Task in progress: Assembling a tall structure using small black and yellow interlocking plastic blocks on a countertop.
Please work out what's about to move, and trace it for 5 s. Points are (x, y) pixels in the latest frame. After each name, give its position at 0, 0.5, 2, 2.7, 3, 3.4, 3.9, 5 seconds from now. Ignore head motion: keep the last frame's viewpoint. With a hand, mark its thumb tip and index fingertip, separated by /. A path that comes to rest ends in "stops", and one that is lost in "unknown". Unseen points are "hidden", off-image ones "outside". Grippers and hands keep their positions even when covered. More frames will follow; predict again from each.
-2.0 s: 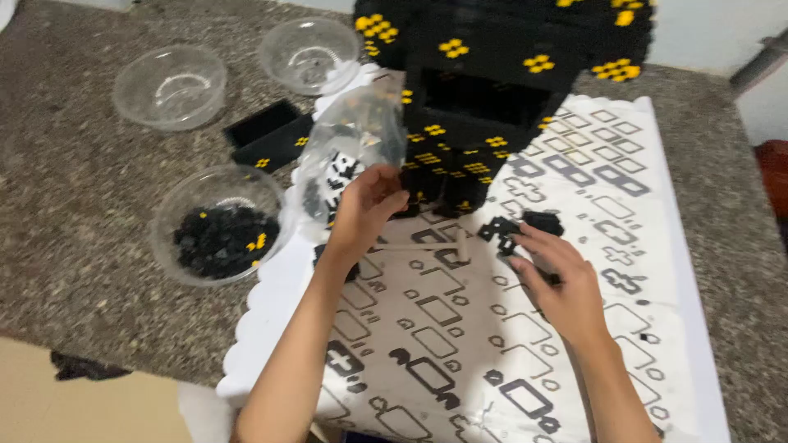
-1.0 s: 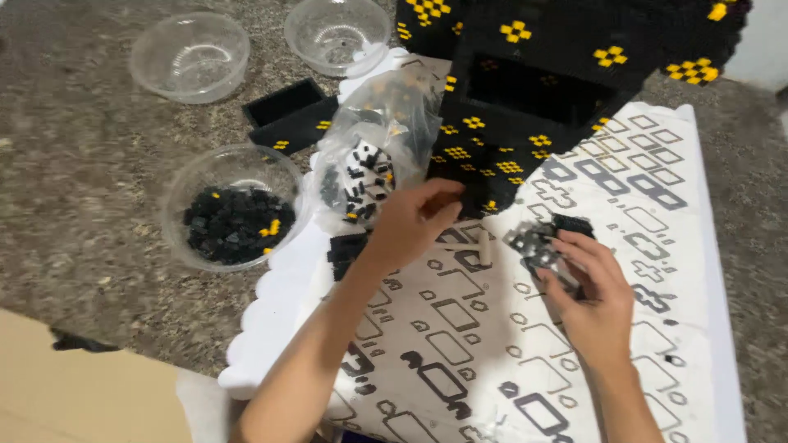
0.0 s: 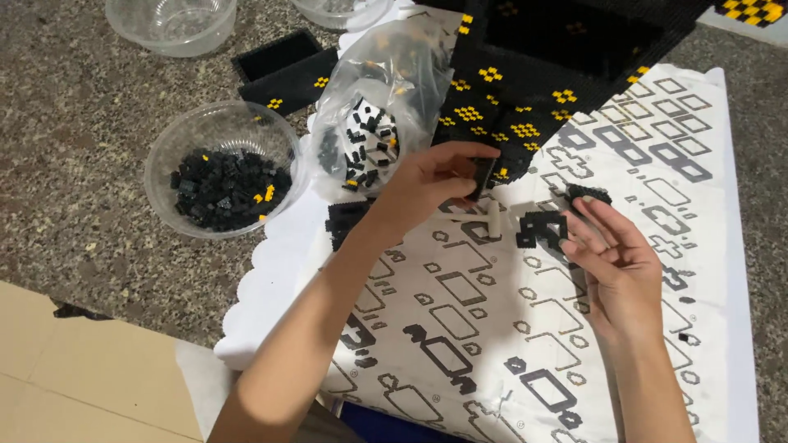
black block panel with openings: (542, 229) (530, 237) (543, 233) (674, 206) (642, 209) (608, 212) (565, 231) (554, 237)
narrow black block strip: (483, 176) (467, 161) (476, 197) (521, 248) (525, 251) (504, 252) stops
small black block piece: hidden hidden (432, 175) (432, 175) (432, 175) (442, 174) (485, 222) (475, 185)
left hand: (475, 181)/(498, 157) (458, 167)/(480, 134) (489, 211)/(499, 191) (517, 254)/(529, 246) (524, 260)/(533, 243) (435, 191)/(443, 166) (491, 206)/(490, 201) (475, 213)/(487, 167)
right hand: (569, 251)/(590, 207) (553, 257)/(564, 212) (568, 252)/(578, 209) (690, 232)/(714, 201) (661, 231)/(680, 201) (632, 234)/(651, 200) (593, 249)/(607, 207) (580, 252)/(589, 209)

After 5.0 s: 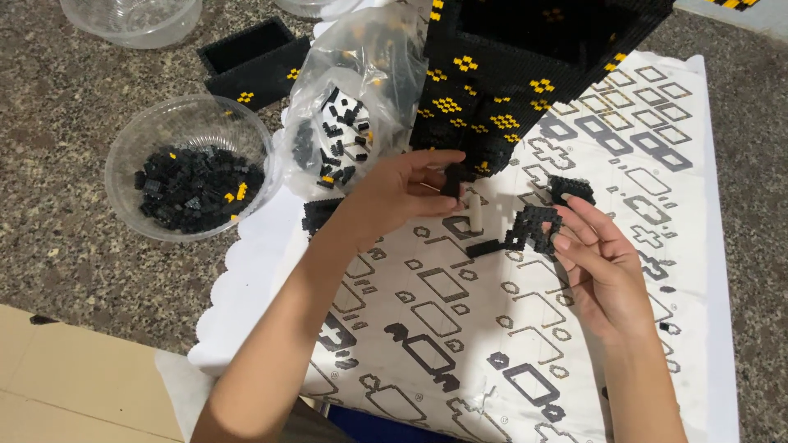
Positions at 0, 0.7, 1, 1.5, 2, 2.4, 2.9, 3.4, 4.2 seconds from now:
black block panel with openings: (534, 230) (533, 229) (533, 230) (521, 233) (513, 219) (532, 220) (507, 226) (496, 229) (511, 222)
small black block piece: (453, 180) (449, 187) (455, 195) (456, 192) (455, 194) (451, 218) (469, 211) (464, 212) (434, 204)
left hand: (453, 208)/(465, 160) (454, 207)/(460, 169) (456, 201)/(455, 187) (456, 204)/(464, 185) (459, 198)/(461, 176) (464, 202)/(463, 189) (479, 227)/(476, 202) (479, 227)/(477, 202) (456, 183)/(458, 169)
right hand: (560, 245)/(569, 202) (558, 245)/(567, 202) (559, 244)/(567, 202) (547, 249)/(555, 206) (539, 237)/(554, 193) (559, 239)/(574, 197) (532, 244)/(546, 206) (508, 254)/(504, 214) (529, 237)/(522, 216)

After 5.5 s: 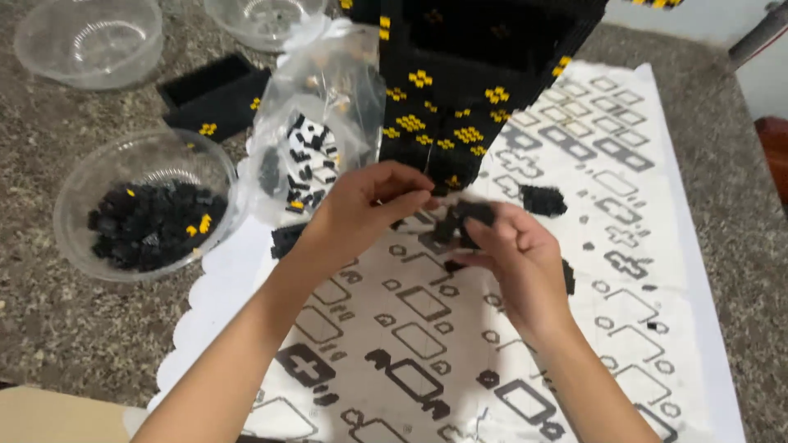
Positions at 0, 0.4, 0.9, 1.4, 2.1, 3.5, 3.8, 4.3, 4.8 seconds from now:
small black block piece: hidden (413, 228) (427, 214) (436, 216) (438, 224) (427, 217) (432, 220) (436, 223) (438, 224)
left hand: (428, 192)/(434, 182) (434, 204)/(436, 191) (430, 214)/(434, 198) (431, 220)/(442, 198) (434, 242)/(442, 206) (422, 230)/(433, 195) (428, 236)/(436, 199) stops
right hand: (478, 227)/(479, 214) (476, 224)/(477, 210) (476, 230)/(474, 214) (475, 231)/(475, 214) (474, 230)/(474, 215) (473, 232)/(476, 206) (474, 235)/(476, 206) (465, 243)/(473, 213) (466, 242)/(473, 213)

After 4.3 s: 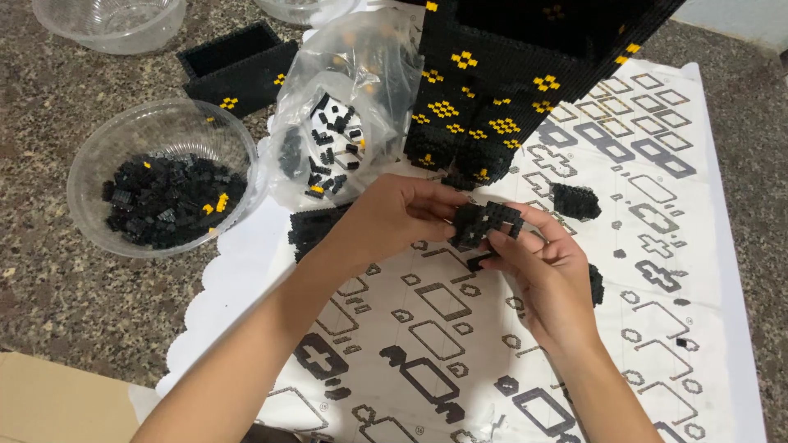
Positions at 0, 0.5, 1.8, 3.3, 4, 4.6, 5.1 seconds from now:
black block panel with openings: (489, 224) (489, 225) (486, 226) (493, 239) (467, 294) (480, 288) (481, 283)
small white plastic hammer: (471, 222) (471, 222) (471, 222) (471, 222) (471, 222) (466, 273) (462, 308)
left hand: (460, 231)/(467, 196) (463, 232)/(470, 198) (464, 219)/(472, 203) (479, 251)/(478, 222) (413, 265)/(418, 240) (392, 303)/(412, 280) (397, 338)/(430, 297)
right hand: (495, 242)/(505, 211) (496, 241)/(505, 210) (495, 242)/(502, 208) (492, 242)/(500, 207) (455, 283)/(450, 261) (473, 316)/(458, 257) (478, 321)/(465, 249)

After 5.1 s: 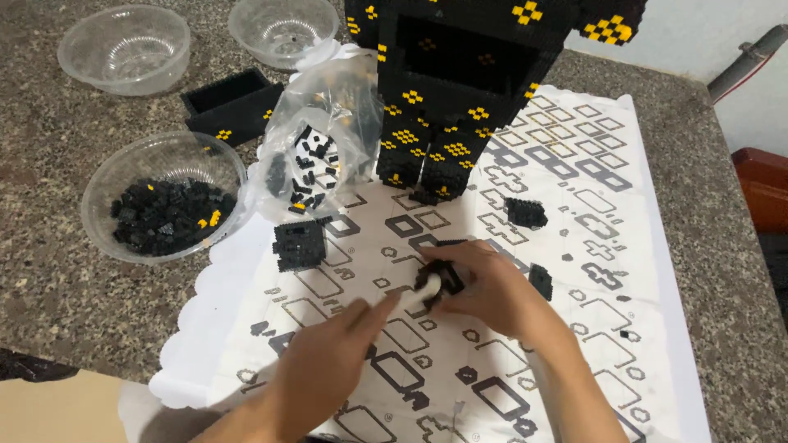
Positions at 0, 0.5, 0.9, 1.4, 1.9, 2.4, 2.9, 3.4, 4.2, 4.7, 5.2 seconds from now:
black block panel with openings: (438, 281) (444, 289) (441, 288) (439, 284) (439, 287) (439, 285) (434, 271) (431, 287) (418, 287) (417, 287) (412, 283)
small white plastic hammer: (415, 295) (427, 282) (425, 280) (415, 262) (412, 278) (420, 264) hidden hidden (398, 279) (403, 276) (398, 284)
left hand: (364, 329)/(393, 292) (387, 328)/(404, 285) (380, 320)/(399, 282) (376, 312)/(391, 263) (355, 330)/(393, 280) (380, 310)/(399, 266) (358, 306)/(377, 259) (349, 321)/(374, 279) (364, 324)/(380, 280) (359, 337)/(387, 278) (347, 346)/(383, 287)
right hand: (436, 314)/(424, 252) (452, 307)/(432, 253) (447, 313)/(432, 251) (443, 312)/(434, 252) (442, 311)/(431, 253) (446, 309)/(435, 252) (444, 286)/(431, 257) (447, 273)/(439, 246) (428, 290)/(421, 259) (422, 289)/(421, 267) (418, 294)/(420, 259)

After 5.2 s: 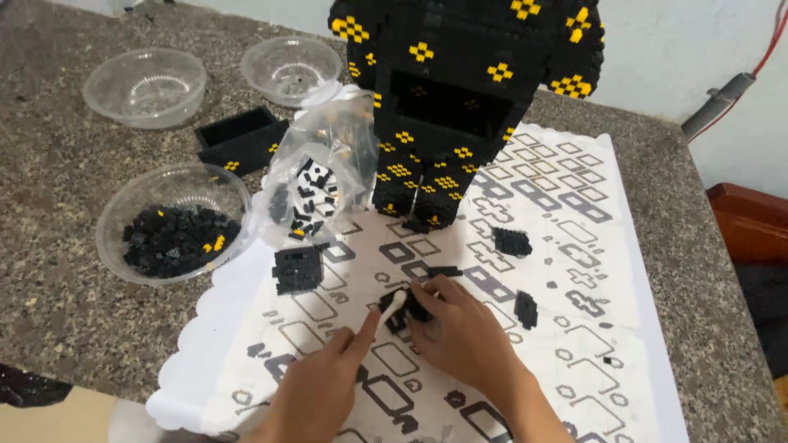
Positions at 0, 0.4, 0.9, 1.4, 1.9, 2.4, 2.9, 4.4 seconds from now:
black block panel with openings: (404, 308) (404, 305) (413, 299) (443, 272) (439, 264) (439, 264) (447, 256) (402, 236)
left hand: (340, 368)/(376, 311) (333, 367)/(373, 304) (330, 317)/(360, 273) (430, 275)/(439, 259) (428, 279)/(434, 260) (426, 282)/(434, 248) (419, 265)/(425, 238) (381, 245)/(387, 234)
right hand: (409, 318)/(411, 285) (412, 316)/(411, 281) (428, 305)/(424, 272) (443, 285)/(425, 261) (457, 266)/(448, 262) (459, 270)/(451, 261) (465, 265)/(461, 253) (436, 286)/(437, 255)

